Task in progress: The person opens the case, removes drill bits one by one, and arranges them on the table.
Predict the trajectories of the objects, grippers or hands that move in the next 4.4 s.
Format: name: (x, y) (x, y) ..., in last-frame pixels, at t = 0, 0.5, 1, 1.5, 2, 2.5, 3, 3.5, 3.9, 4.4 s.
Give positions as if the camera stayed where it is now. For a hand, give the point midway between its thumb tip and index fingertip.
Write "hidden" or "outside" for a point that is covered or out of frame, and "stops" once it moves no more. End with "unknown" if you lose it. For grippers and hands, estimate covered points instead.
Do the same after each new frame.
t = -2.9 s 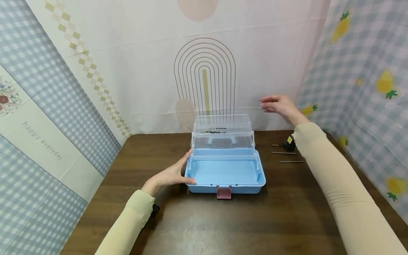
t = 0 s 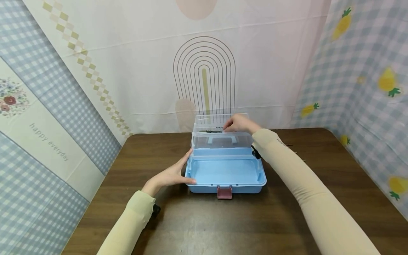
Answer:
large black drill bit: (212, 132) (210, 132) (211, 131) (221, 124) (243, 119) (264, 117) (275, 119) (283, 129) (285, 143) (288, 158)
right hand: (225, 131) (223, 132) (224, 129) (235, 122) (257, 118) (279, 116) (290, 118) (297, 129) (300, 142) (303, 157)

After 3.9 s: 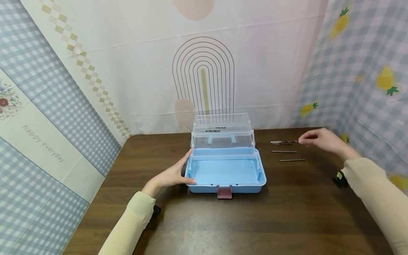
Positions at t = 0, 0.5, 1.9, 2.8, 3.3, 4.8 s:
large black drill bit: (285, 142) (288, 157) (291, 170) stops
right hand: (300, 141) (302, 156) (304, 167) (305, 160) (301, 148) (254, 110)

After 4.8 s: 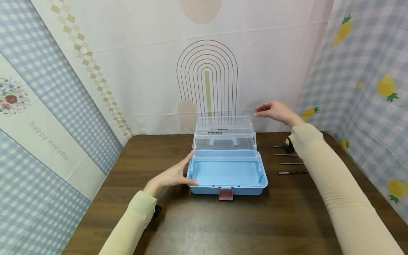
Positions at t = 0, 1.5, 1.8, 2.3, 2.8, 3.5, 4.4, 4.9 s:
medium black drill bit: (210, 133) (210, 133) (210, 133) (210, 132) (210, 133) (214, 128) (255, 115) (277, 111)
right hand: (256, 113) (220, 132) (220, 132) (220, 133) (220, 133) (225, 128) (265, 117) (287, 114)

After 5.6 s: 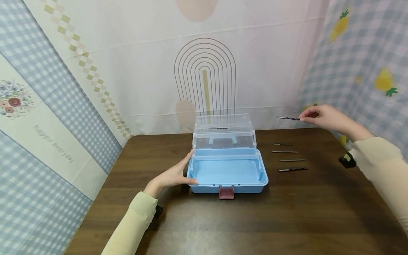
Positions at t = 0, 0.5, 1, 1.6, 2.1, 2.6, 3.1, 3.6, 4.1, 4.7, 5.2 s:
medium black drill bit: (289, 118) (305, 126) (293, 145) (289, 165) (290, 174) (291, 179) stops
right hand: (300, 119) (317, 128) (307, 146) (300, 164) (300, 173) (301, 178) (302, 179) (303, 179) (304, 175) (305, 155) (282, 135)

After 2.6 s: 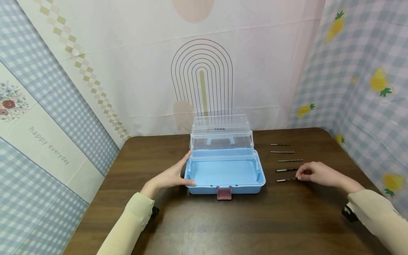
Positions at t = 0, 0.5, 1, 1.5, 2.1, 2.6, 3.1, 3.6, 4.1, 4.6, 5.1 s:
right hand: (298, 178) (299, 179) (300, 179) (301, 175) (302, 155) (279, 135) (259, 117) (245, 110) (225, 116) (221, 124) (222, 129)

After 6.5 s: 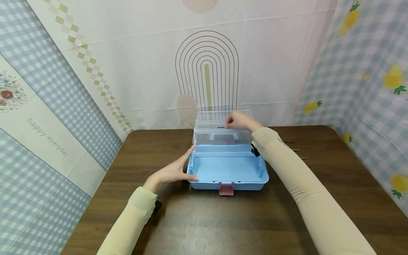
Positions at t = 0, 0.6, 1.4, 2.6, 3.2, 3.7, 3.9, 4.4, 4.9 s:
small black drill bit: (219, 127) (215, 119) (238, 110) (282, 109) (287, 126) (294, 140) (296, 147) (296, 169) (297, 182)
right hand: (228, 127) (224, 119) (248, 111) (293, 111) (298, 127) (306, 140) (310, 147) (310, 169) (309, 182)

